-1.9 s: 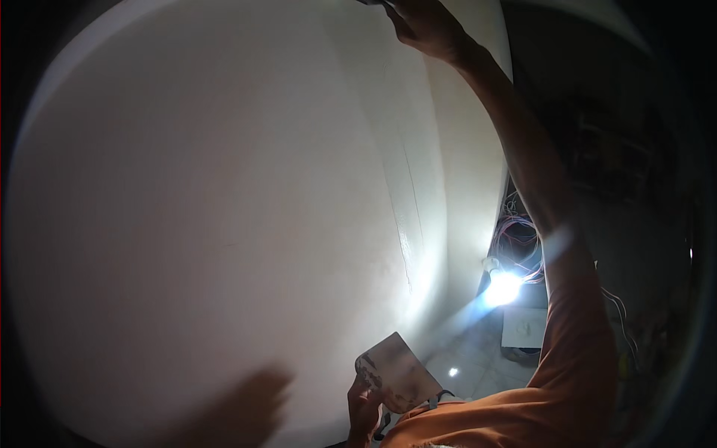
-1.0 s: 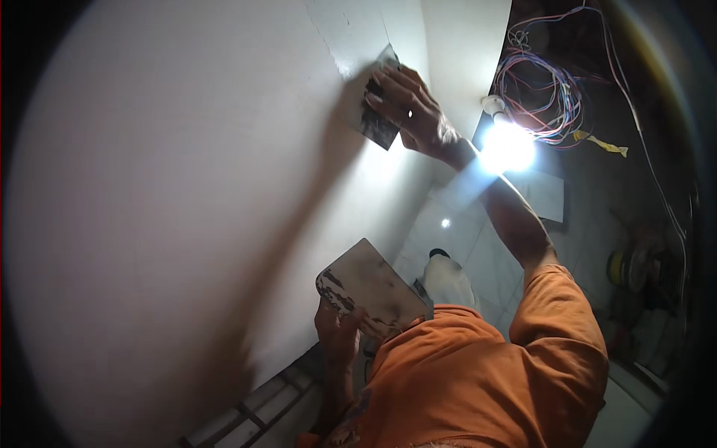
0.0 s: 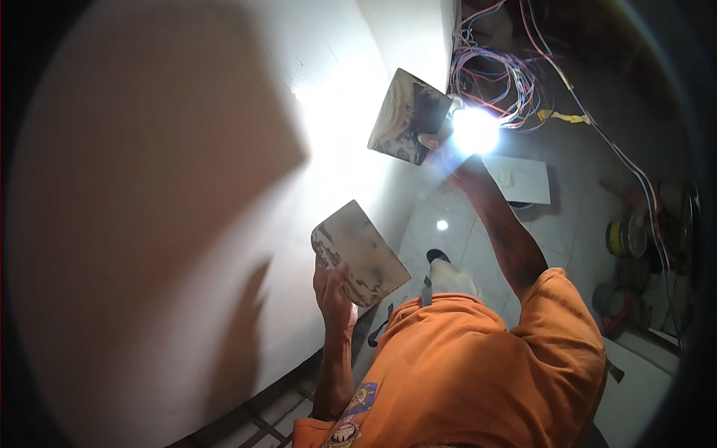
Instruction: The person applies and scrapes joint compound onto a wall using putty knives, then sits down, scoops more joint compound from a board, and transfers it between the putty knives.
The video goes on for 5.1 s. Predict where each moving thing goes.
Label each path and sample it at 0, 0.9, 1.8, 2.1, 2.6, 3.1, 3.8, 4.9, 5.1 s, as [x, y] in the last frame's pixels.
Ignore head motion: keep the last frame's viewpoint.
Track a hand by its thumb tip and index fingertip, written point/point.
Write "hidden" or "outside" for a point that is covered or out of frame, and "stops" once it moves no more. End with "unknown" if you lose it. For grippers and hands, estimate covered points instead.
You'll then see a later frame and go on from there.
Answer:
dark metal putty blade: [409, 116] [432, 183] [415, 233] [443, 199] [458, 191] [469, 182] [437, 226] [413, 230] [411, 218]
pale putty blade with rounded corner: [360, 253] [365, 206] [344, 207] [353, 207] [359, 212] [369, 215] [386, 224] [392, 193] [383, 209]
left hand: [339, 268]/[333, 242] [337, 203]/[353, 186] [334, 235]/[301, 204] [316, 210]/[319, 188] [327, 204]/[343, 190] [339, 206]/[358, 200] [355, 215]/[375, 206] [387, 230]/[380, 208] [393, 248]/[377, 214]
right hand: [435, 140]/[434, 140] [462, 205]/[419, 189] [428, 237]/[424, 220] [454, 227]/[443, 200] [465, 207]/[461, 190] [460, 220]/[459, 199] [441, 235]/[422, 210] [425, 232]/[419, 212] [423, 219]/[413, 207]

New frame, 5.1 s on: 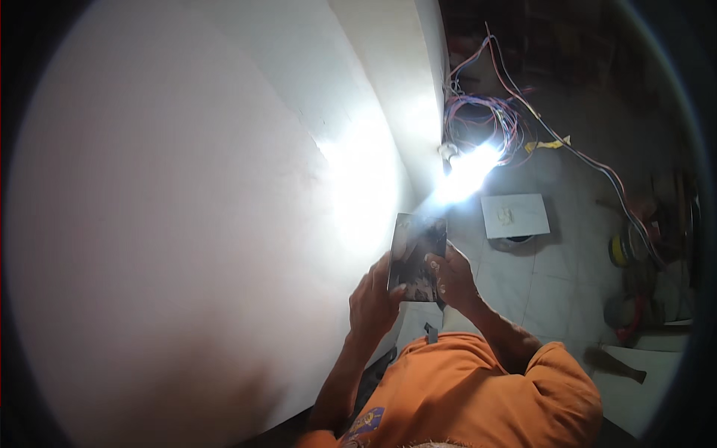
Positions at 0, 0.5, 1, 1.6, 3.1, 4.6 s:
dark metal putty blade: [418, 258] [385, 116] [359, 70] [390, 90] [363, 18] [275, 20]
pale putty blade with rounded corner: [392, 250] [376, 281] [380, 294] [389, 293] stops
left hand: [403, 286]/[387, 256] [375, 293]/[369, 283] [375, 303]/[372, 302] [382, 301]/[378, 303] [380, 296]/[380, 299] [375, 293]/[374, 292]
right hand: [428, 257]/[419, 247] [397, 120]/[392, 119] [368, 88]/[370, 75] [395, 100]/[397, 96] [372, 23]/[375, 24] [291, 21]/[300, 17]

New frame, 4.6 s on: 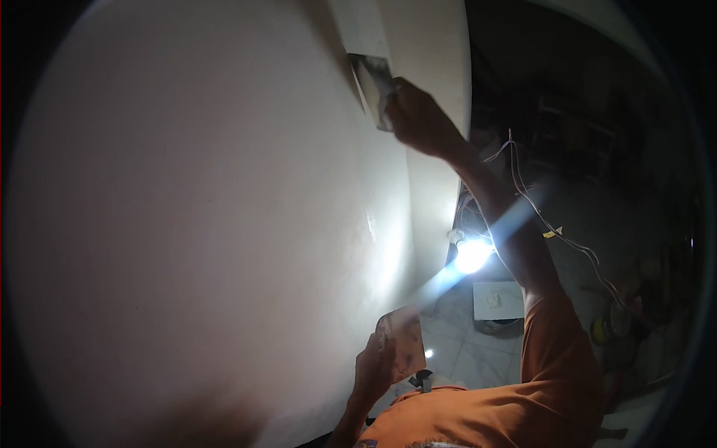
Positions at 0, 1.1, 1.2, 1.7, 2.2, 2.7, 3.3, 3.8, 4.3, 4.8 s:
dark metal putty blade: [374, 90] [410, 87] [398, 88] [399, 27] [373, 49] [463, 251] [490, 303] [487, 315] [466, 311] [456, 254]
pale putty blade with rounded corner: [402, 345] [405, 343] [404, 343] [401, 342] [410, 342] [420, 296] [443, 298] [421, 265] [453, 259] [409, 293]
left hand: [392, 342]/[387, 342] [395, 341]/[390, 340] [395, 342]/[390, 340] [393, 340]/[387, 336] [395, 341]/[390, 333] [401, 293]/[418, 282] [422, 285]/[433, 275] [405, 282]/[384, 254] [433, 301]/[426, 281] [408, 313]/[412, 293]
right hand: [388, 97]/[392, 94] [414, 103]/[416, 93] [403, 108]/[407, 99] [408, 42]/[410, 40] [379, 76]/[383, 72] [479, 282]/[468, 256] [509, 315]/[482, 310] [494, 322]/[489, 319] [474, 318]/[471, 318] [473, 252]/[469, 244]

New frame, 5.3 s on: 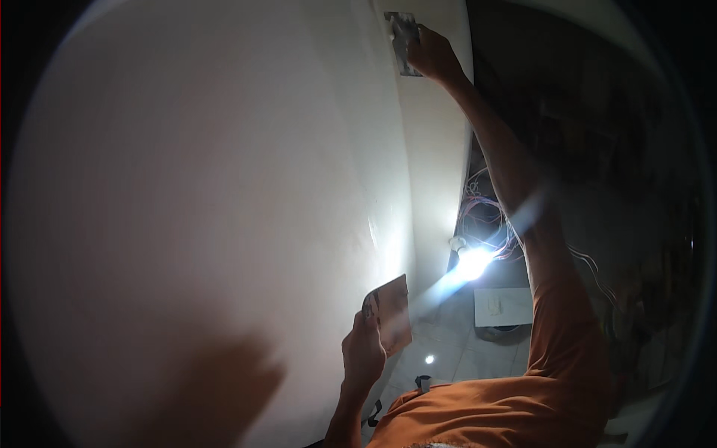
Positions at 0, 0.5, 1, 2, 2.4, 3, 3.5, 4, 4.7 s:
dark metal putty blade: [404, 44] [393, 3] [385, 5] [371, 7] [398, 28] [393, 41] [367, 34] outside [400, 54]
pale putty blade with rounded corner: [389, 316] [394, 320] [397, 321] [393, 332] [401, 333] stops
left hand: [374, 320]/[375, 320] [387, 324]/[381, 312] [386, 323]/[386, 316] [378, 339]/[382, 331] [387, 342]/[388, 332] stops
right hand: [413, 41]/[413, 34] [389, 4]/outside [388, 3]/[390, 7] [374, 22]/[379, 21] [396, 27]/[399, 26] [397, 38]/[399, 37] [372, 33]/[376, 31] [375, 5]/[377, 1] [400, 62]/[403, 58]

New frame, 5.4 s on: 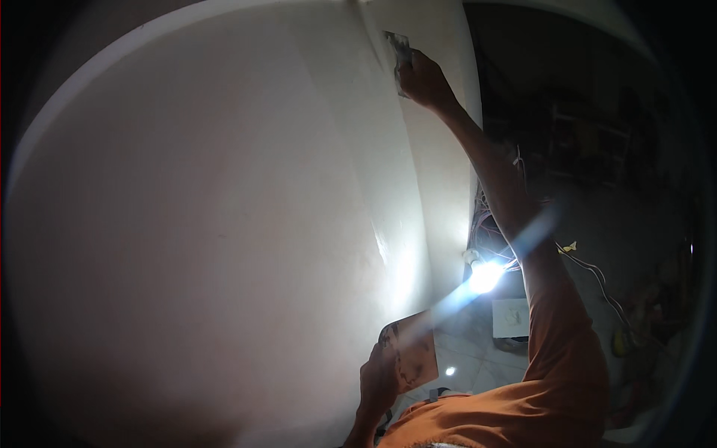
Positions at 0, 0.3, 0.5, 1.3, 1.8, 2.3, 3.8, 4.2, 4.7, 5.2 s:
dark metal putty blade: [400, 58] [368, 54] [356, 67] [357, 27] [347, 90] [335, 53] [427, 202] [432, 153] [399, 53] [389, 35]
pale putty blade with rounded corner: [409, 352] [400, 354] [405, 353] [403, 354] [403, 351] [399, 354] [391, 357] [398, 352] [399, 351] [404, 349]
left hand: [395, 358]/[394, 348] [389, 360]/[387, 351] [391, 358]/[391, 349] [393, 361]/[389, 349] [395, 359]/[387, 345] [384, 357]/[383, 352] [369, 352]/[375, 353] [369, 348]/[379, 349] [384, 355]/[380, 350] [377, 346]/[385, 340]
right hand: [399, 70]/[399, 66] [375, 62]/[378, 54] [360, 88]/[366, 74] [363, 44]/[367, 39] [375, 104]/[350, 87] [348, 48]/[320, 29] [430, 209]/[432, 205] [434, 157]/[429, 149] [406, 52]/[402, 54] [388, 37]/[391, 38]

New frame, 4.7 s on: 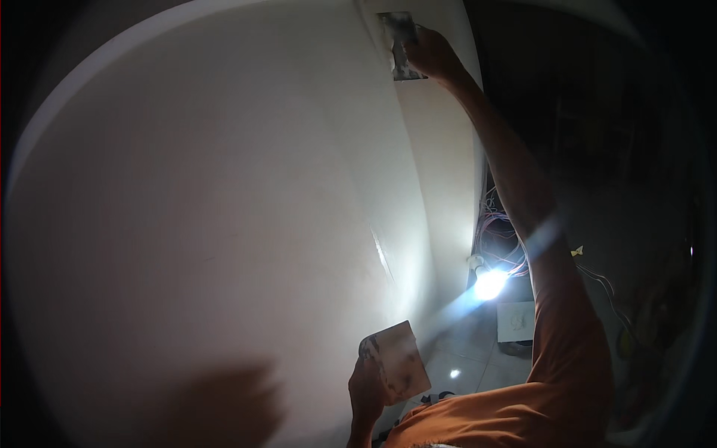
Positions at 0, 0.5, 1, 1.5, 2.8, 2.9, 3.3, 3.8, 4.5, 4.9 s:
dark metal putty blade: [402, 46] [392, 26] [375, 5] [342, 2] [312, 17] [307, 5] [312, 22] [360, 140] [363, 106] [308, 46]
left hand: [380, 366]/[377, 361] [372, 357]/[383, 350] [373, 359]/[381, 352] [371, 360]/[382, 351] [373, 352]/[386, 344] [371, 354]/[386, 345] [370, 357]/[383, 349] [370, 359]/[381, 355] [365, 361]/[377, 359] [362, 365]/[375, 363]
right hand: [409, 45]/[405, 47] [391, 29]/[395, 30] [395, 17]/[392, 11] [372, 16]/outside [352, 33]/[321, 8] [348, 19]/outside [351, 32]/[309, 6] [385, 154]/[361, 126] [386, 136]/[373, 99] [329, 35]/[294, 11]

